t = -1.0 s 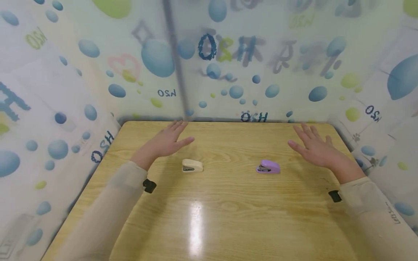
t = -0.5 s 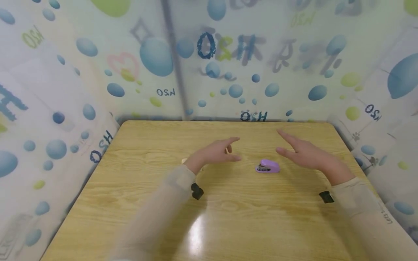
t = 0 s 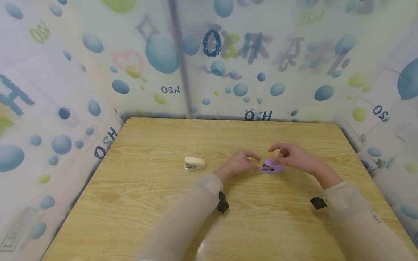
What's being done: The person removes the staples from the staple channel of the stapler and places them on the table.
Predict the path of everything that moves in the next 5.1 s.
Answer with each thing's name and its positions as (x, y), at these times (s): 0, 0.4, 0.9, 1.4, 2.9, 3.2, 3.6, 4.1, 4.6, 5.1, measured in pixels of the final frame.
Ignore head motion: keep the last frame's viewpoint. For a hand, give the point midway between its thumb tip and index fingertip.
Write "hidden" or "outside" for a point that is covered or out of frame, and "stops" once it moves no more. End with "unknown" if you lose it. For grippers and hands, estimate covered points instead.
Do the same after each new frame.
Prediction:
right hand: (266, 157) (262, 163) (261, 163) (265, 162) (290, 162) (291, 162) (294, 151) (270, 154) (267, 165) (266, 166)

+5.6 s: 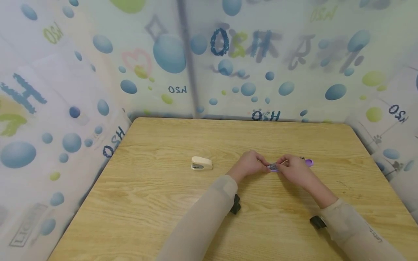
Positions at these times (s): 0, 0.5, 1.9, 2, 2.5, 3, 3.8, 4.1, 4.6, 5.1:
purple stapler: (275, 168) (274, 168) (287, 168) stops
strip of staples: hidden hidden (299, 157) (306, 156) (322, 165) (319, 172) stops
right hand: (273, 164) (271, 163) (297, 157) (304, 156) (321, 164) (318, 172) stops

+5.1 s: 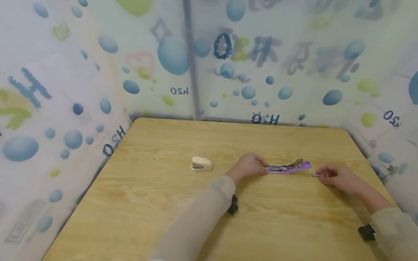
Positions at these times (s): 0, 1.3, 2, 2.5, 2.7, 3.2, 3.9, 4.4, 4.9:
left hand: (266, 171) (187, 154) (191, 165) stops
right hand: (314, 176) (248, 134) (196, 151) (189, 160) (190, 160) (190, 159) (194, 157) (207, 155) (218, 159)

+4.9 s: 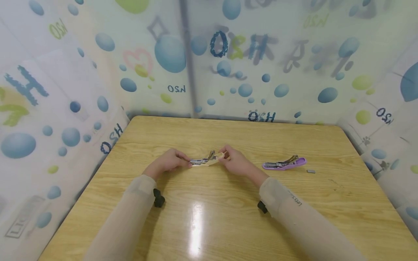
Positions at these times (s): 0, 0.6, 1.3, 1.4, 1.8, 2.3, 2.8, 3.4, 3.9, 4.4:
cream stapler: (206, 161) (206, 161) (206, 160) (206, 160) (200, 161) (194, 162) (195, 162) (195, 162) (193, 162) (215, 156)
right hand: (215, 156) (215, 156) (212, 143) (208, 143) (194, 148) (188, 160) (192, 162) (191, 163) (189, 160) (188, 159)

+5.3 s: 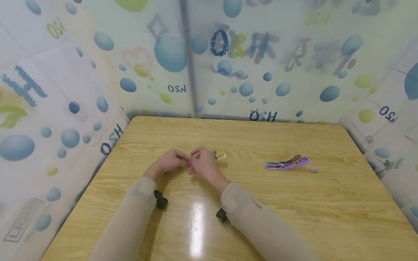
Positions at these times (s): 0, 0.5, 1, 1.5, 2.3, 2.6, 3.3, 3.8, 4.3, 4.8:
cream stapler: (217, 157) (221, 156) (197, 163) (206, 161) stops
strip of staples: (195, 154) (195, 152) (198, 152) (216, 150) (232, 155) (232, 157) (232, 165) (231, 170) (231, 170) (231, 166)
right hand: (187, 156) (186, 153) (196, 151) (215, 148) (233, 154) (232, 157) (231, 165) (229, 170) (230, 170) (231, 167)

